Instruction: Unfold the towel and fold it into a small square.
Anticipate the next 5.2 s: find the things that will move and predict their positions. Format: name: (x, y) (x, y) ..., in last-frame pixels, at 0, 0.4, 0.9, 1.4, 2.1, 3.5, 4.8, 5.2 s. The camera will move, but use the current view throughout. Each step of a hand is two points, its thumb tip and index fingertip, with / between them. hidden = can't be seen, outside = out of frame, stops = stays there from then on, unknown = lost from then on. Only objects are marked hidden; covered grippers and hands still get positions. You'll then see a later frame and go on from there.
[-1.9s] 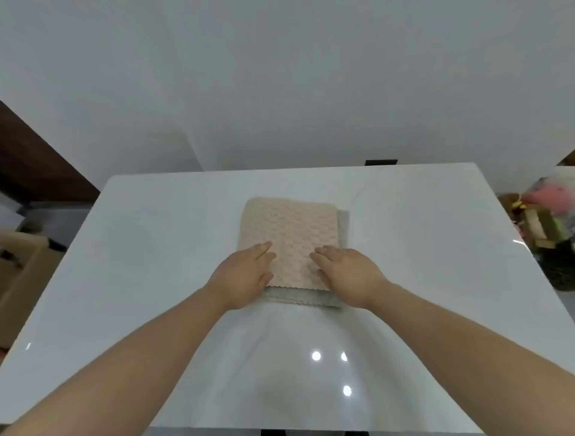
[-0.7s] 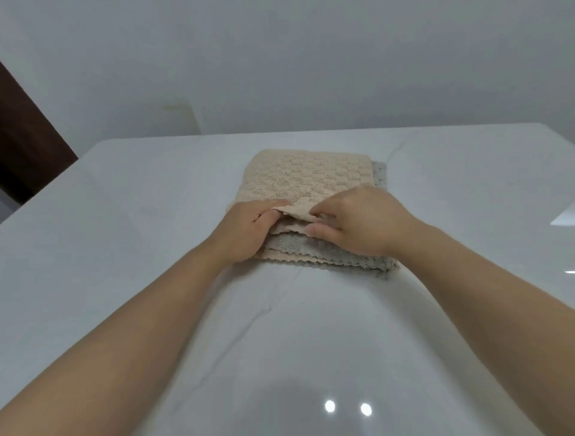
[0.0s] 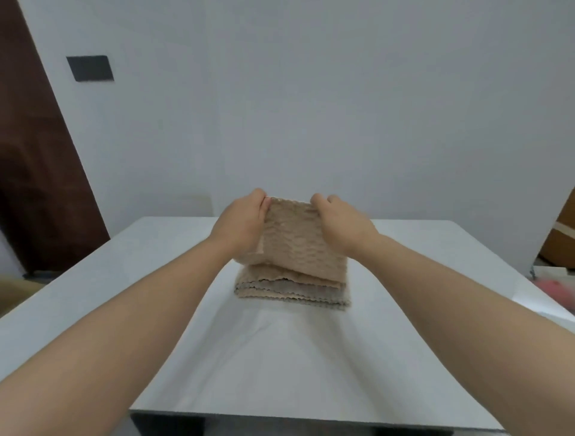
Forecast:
beige textured towel: (296, 237) (301, 298) (282, 287) (290, 324) (287, 352) (295, 333) (298, 356) (297, 356)
left hand: (266, 195)/(261, 210) (276, 265)/(264, 234) (234, 256)/(241, 248) (259, 315)/(266, 296) (261, 342)/(253, 308) (248, 282)/(248, 286) (235, 384)/(243, 381) (240, 388)/(237, 379)
right hand: (333, 218)/(319, 211) (322, 252)/(339, 250) (318, 255)/(324, 256) (332, 330)/(321, 294) (304, 328)/(324, 321) (358, 300)/(340, 288) (358, 391)/(350, 382) (357, 395)/(352, 383)

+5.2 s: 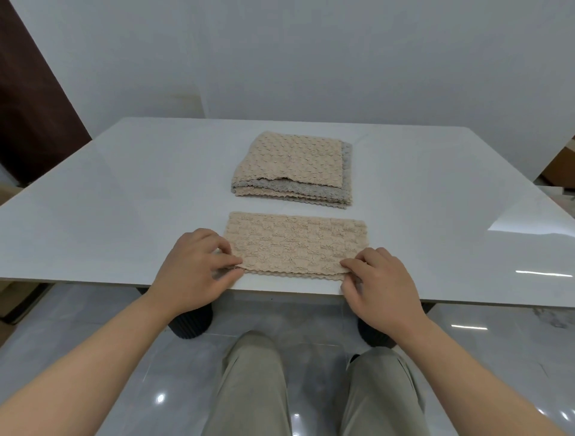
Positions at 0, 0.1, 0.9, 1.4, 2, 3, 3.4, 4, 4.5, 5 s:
left hand: (240, 269)/(238, 262) (241, 267)/(238, 262) (237, 254)/(232, 256) (241, 249)/(233, 254) (230, 257)/(226, 261) (295, 226)/(295, 208) (284, 232)/(282, 213) (290, 226)/(285, 203) (255, 231)/(251, 211) (291, 246)/(283, 206)
right hand: (351, 275)/(347, 267) (351, 272)/(346, 266) (353, 271)/(353, 268) (379, 276)/(358, 265) (380, 266)/(365, 266) (301, 231)/(302, 210) (311, 237)/(318, 218) (304, 230)/(306, 205) (330, 236)/(335, 217) (367, 241)/(366, 234)

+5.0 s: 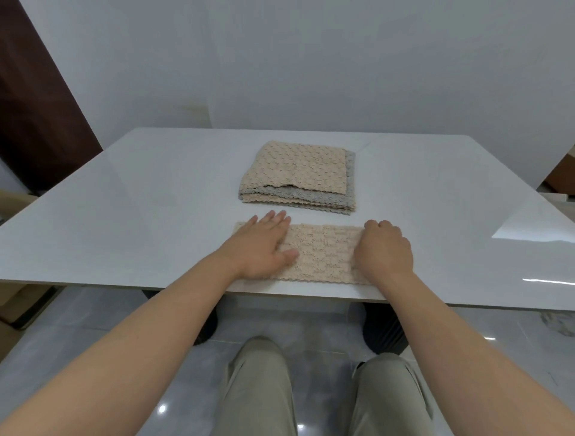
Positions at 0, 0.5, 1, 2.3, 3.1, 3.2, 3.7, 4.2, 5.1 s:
beige textured towel: (310, 253) (317, 253) (330, 251) (301, 241) (289, 247) (290, 247) (290, 249) (292, 251) (262, 230)
left hand: (298, 250)/(290, 212) (302, 276)/(305, 223) (319, 281)/(317, 225) (297, 214)/(298, 214) (274, 226)/(272, 224) (275, 227)/(273, 226) (275, 230)/(269, 231) (276, 216)/(279, 219) (256, 190)/(246, 182)
right hand: (371, 245)/(370, 238) (361, 241)/(370, 244) (371, 215)/(371, 219) (295, 263)/(286, 250) (279, 279)/(271, 273) (279, 279)/(272, 276) (275, 286)/(271, 285) (311, 219)/(321, 203) (285, 214)/(312, 239)

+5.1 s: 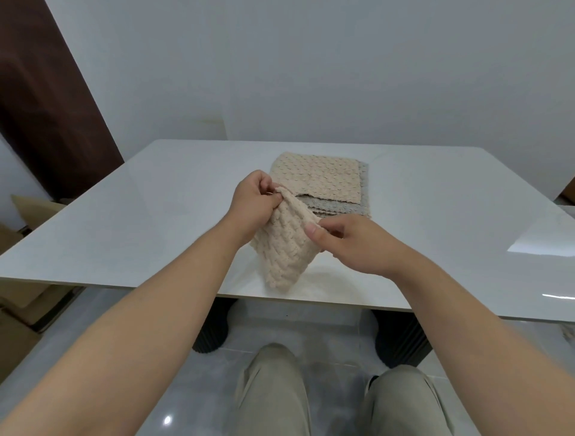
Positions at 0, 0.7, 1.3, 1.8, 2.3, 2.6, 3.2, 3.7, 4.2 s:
beige textured towel: (287, 236) (308, 237) (309, 237) (312, 235) (308, 227) (306, 227) (317, 233) (325, 241) (336, 234)
left hand: (276, 198)/(267, 190) (288, 206)/(284, 212) (292, 190)/(287, 199) (283, 196)/(280, 209) (275, 202)/(274, 208) (267, 197)/(264, 207) (298, 186)/(293, 194) (302, 203)/(293, 210) (330, 223)/(333, 203)
right hand: (306, 221)/(331, 246) (336, 205)/(337, 209) (335, 222)/(321, 236) (342, 216)/(342, 227) (331, 243)/(343, 218) (349, 247)/(351, 226) (349, 214)/(330, 242) (359, 220)/(354, 244) (361, 222)/(364, 195)

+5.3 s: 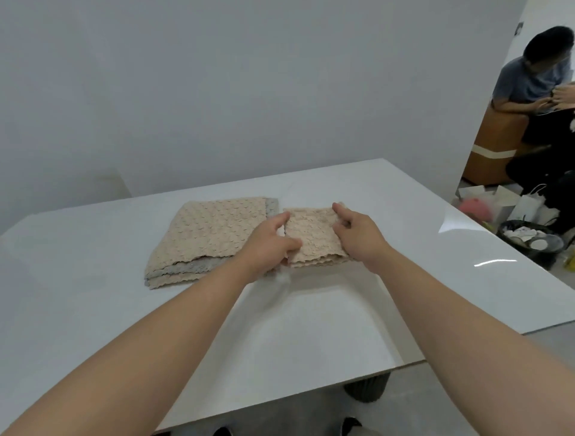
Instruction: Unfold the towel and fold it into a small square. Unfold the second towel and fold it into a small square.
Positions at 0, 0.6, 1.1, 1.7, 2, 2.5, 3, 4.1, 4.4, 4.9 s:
beige textured towel: (314, 236) (315, 192) (317, 189) stops
left hand: (299, 242)/(288, 211) (304, 192)/(302, 184) (303, 186)/(304, 190) (313, 183)/(307, 176) (312, 184)/(303, 177) (311, 182)/(301, 175) (299, 181)/(296, 175) (177, 258)/(180, 249) (176, 268)/(192, 264) (180, 269)/(197, 250)
right hand: (337, 224)/(334, 205) (330, 182)/(327, 171) (327, 179)/(323, 165) (321, 180)/(322, 174) (322, 181)/(325, 175) (321, 180)/(323, 174) (334, 174)/(331, 174) (258, 242)/(257, 232) (244, 240)/(242, 230) (244, 241)/(242, 236)

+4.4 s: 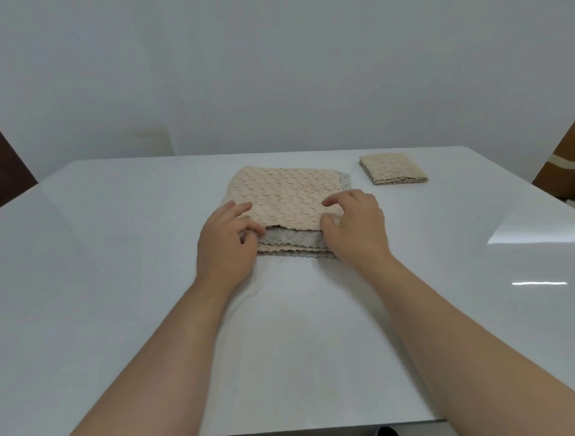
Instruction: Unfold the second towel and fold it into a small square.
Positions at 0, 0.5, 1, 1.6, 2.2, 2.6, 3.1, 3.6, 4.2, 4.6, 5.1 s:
beige textured towel: (286, 198) (283, 196) (291, 185) (293, 199) (289, 208) (292, 209) (295, 234) (300, 282) (296, 287) (295, 289) (290, 241)
left hand: (244, 237)/(263, 235) (250, 239)/(265, 220) (252, 220)/(264, 187) (233, 204)/(242, 201) (251, 229)/(247, 236) (263, 225)/(261, 218) (274, 237)/(280, 240) (280, 268)/(266, 271) (260, 275)/(260, 273) (261, 293)/(270, 267) (250, 227)/(241, 219)
right hand: (329, 214)/(324, 203) (328, 216)/(322, 210) (341, 220)/(333, 196) (332, 204)/(348, 189) (326, 215)/(326, 195) (335, 196)/(342, 196) (334, 196)/(350, 228) (345, 231)/(330, 225) (342, 230)/(325, 230) (342, 233)/(331, 233) (345, 213)/(345, 199)

